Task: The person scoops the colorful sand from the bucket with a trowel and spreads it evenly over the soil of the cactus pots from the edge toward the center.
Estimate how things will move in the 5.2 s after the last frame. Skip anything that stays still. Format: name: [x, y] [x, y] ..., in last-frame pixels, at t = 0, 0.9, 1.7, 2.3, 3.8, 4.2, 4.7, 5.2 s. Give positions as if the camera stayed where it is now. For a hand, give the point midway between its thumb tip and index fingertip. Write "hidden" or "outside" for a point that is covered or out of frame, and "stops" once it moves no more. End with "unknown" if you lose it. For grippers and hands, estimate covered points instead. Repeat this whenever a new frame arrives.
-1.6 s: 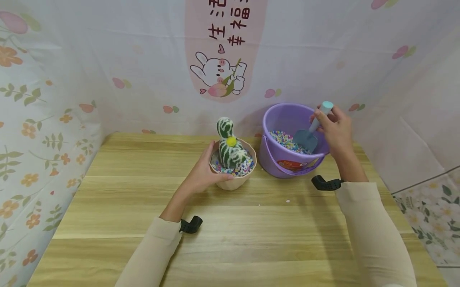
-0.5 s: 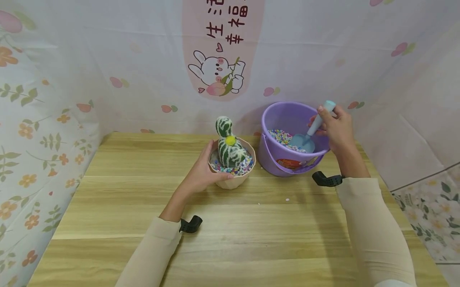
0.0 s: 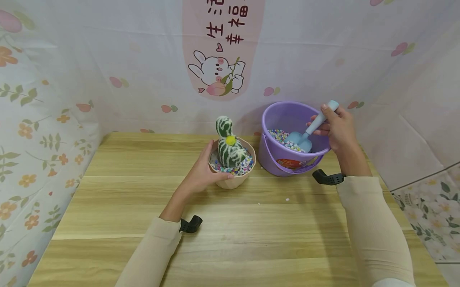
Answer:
light blue plastic trowel: [308, 132] [310, 128] [318, 122] [311, 126] [289, 143] [285, 142] stops
right hand: [325, 107] [333, 104] [352, 103] [347, 107] [320, 127] [316, 125] [315, 124] [314, 121]

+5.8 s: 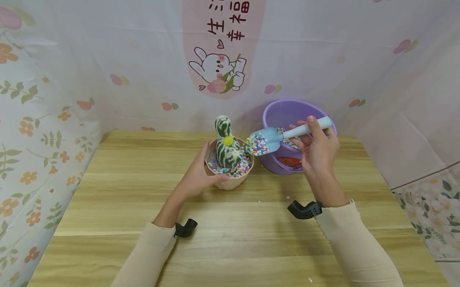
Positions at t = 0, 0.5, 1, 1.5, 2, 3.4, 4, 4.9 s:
light blue plastic trowel: [284, 135] [285, 134] [284, 132] [284, 132] [284, 131] [279, 130] [274, 130] [271, 130]
right hand: [313, 118] [314, 116] [313, 115] [313, 114] [311, 114] [305, 112] [298, 112] [294, 114]

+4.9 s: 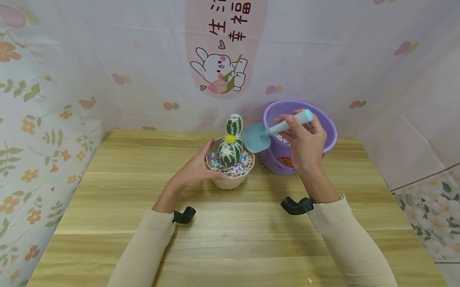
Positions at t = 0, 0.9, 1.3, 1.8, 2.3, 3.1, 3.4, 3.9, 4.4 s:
light blue plastic trowel: [272, 131] [307, 110] [315, 111] [317, 117] [323, 120] [322, 121] [319, 121] [309, 121] [305, 125]
right hand: [294, 114] [340, 90] [343, 91] [341, 94] [343, 98] [337, 100] [332, 102] [319, 104] [313, 107]

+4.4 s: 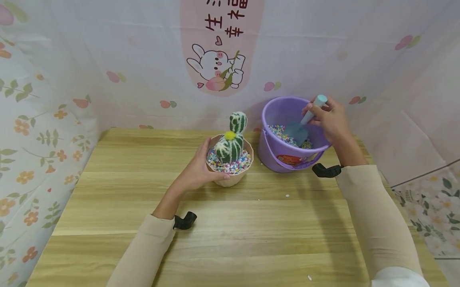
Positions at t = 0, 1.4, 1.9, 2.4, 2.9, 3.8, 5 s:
light blue plastic trowel: [304, 122] [304, 125] [303, 124] [305, 120] [309, 115] [313, 115] [299, 128]
right hand: [312, 104] [317, 102] [318, 100] [326, 97] [335, 94] [344, 96] [337, 111]

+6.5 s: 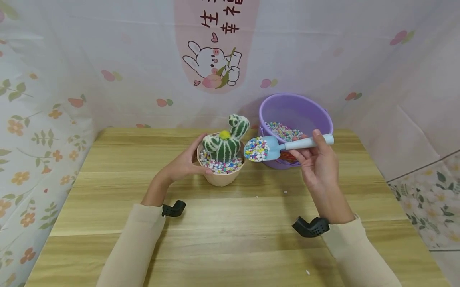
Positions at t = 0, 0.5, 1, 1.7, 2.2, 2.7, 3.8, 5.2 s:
light blue plastic trowel: [285, 146] [282, 148] [279, 148] [276, 147] [278, 144] [277, 143] [277, 140] [275, 136]
right hand: [319, 131] [315, 134] [308, 132] [304, 130] [304, 128] [305, 126] [304, 123] [302, 120]

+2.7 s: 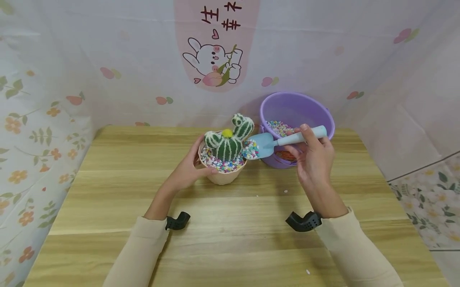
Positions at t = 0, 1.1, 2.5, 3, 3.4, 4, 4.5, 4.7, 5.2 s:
light blue plastic trowel: [279, 142] [278, 139] [277, 135] [275, 134] [275, 133] [272, 132] [272, 131] [273, 129] [289, 119]
right hand: [307, 125] [307, 122] [304, 119] [302, 119] [300, 119] [295, 118] [292, 117] [296, 115] [319, 102]

